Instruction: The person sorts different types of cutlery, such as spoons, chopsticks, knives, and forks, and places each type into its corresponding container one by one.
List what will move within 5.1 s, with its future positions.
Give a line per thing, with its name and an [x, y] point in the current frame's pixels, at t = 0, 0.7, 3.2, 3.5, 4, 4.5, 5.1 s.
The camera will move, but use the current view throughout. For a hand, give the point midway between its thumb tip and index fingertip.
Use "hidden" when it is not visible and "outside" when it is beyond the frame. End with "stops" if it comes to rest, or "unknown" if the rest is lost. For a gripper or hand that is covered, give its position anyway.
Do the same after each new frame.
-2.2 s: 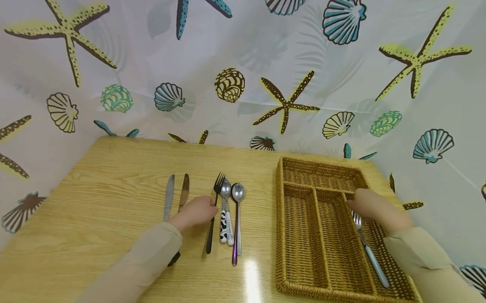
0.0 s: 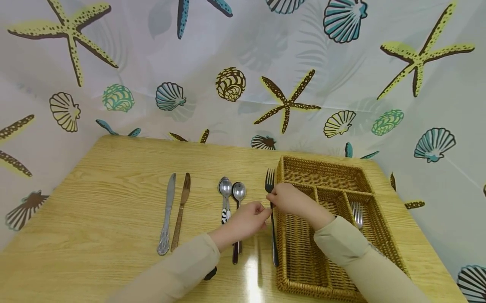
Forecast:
black fork: [272, 215] [332, 216] hidden hidden hidden hidden hidden
copper table knife: [181, 210] [181, 210] [204, 197] [208, 199] [216, 202] [235, 206] [258, 209]
left hand: [267, 212] [189, 210] [206, 202] [211, 203] [220, 205] [240, 209] [261, 217]
right hand: [274, 198] [327, 201] unknown

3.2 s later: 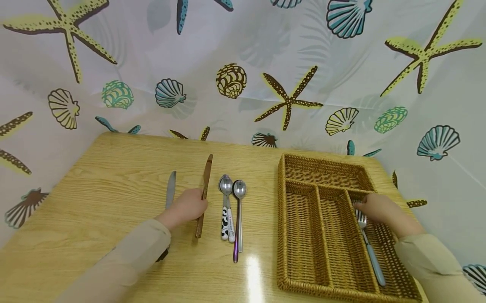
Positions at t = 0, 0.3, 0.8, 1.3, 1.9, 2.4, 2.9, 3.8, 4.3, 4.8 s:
copper table knife: [204, 196] [208, 198] [217, 200] [238, 205] [261, 208] [270, 210] [318, 216] [333, 236] [332, 243] [331, 251]
left hand: [207, 200] [211, 201] [220, 203] [240, 208] [262, 216] [260, 215] [201, 211] [174, 219] stops

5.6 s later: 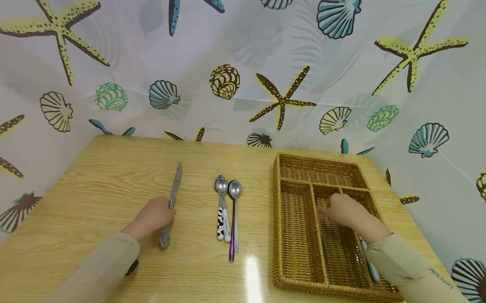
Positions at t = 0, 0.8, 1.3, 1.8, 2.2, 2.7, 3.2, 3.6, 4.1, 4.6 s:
ornate silver knife: [172, 206] [192, 204] [200, 205] [210, 208] [225, 210] [249, 213] [262, 215] [265, 217] [272, 215] [309, 217]
left hand: [177, 211] [198, 210] [206, 211] [216, 215] [230, 217] [251, 221] [263, 224] [266, 225] [259, 221] [225, 212]
right hand: [321, 211] [318, 202] [303, 199] [292, 198] [280, 195] [271, 195] [263, 204] [265, 206] [273, 203] [306, 204]

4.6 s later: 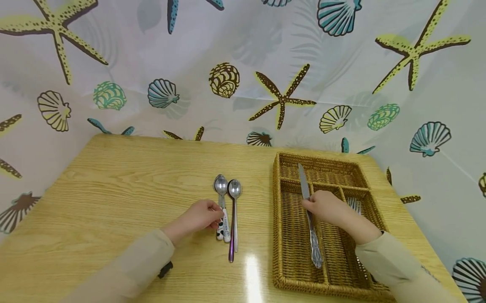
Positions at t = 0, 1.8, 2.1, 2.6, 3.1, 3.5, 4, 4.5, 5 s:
ornate silver knife: [309, 216] hidden [324, 242] stops
spoon with cow-print handle: [220, 207] [219, 207] [218, 207] [216, 204] [212, 198] [216, 198] [231, 201] [256, 206] [280, 212]
left hand: [225, 212] [219, 218] [220, 219] [220, 213] [217, 208] [219, 207] [232, 211] [256, 217] [279, 223]

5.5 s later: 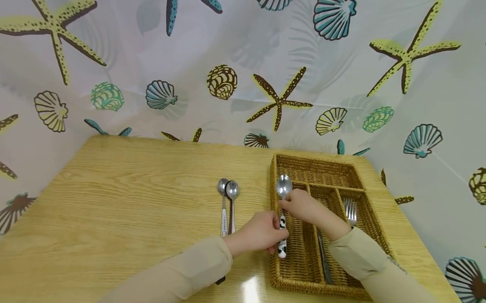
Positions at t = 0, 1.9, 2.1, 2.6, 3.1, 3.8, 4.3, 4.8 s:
spoon with cow-print handle: [283, 215] [286, 231] stops
spoon with white handle: [224, 210] [223, 210] [221, 209] [214, 202] [216, 201] [237, 205] [264, 211] [269, 209]
left hand: [282, 230] [225, 221] [223, 220] [220, 211] [221, 209] [237, 215] [264, 220] [270, 222]
right hand: [284, 203] [287, 215] [285, 211] [286, 205] [285, 203] [273, 199] [267, 198] [267, 198]

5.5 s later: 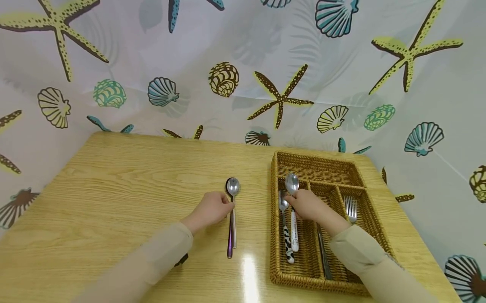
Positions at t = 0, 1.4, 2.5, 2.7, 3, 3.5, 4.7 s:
spoon with white handle: [293, 213] [292, 237] stops
plain silver spoon: [234, 213] [234, 212] [237, 215] [237, 213] [238, 212] [245, 210] [267, 213]
left hand: [232, 205] [234, 204] [241, 207] [240, 206] [238, 207] [246, 205] [265, 206]
right hand: [288, 202] [288, 220] [287, 205] [285, 204] [284, 203] [285, 200] [268, 197]

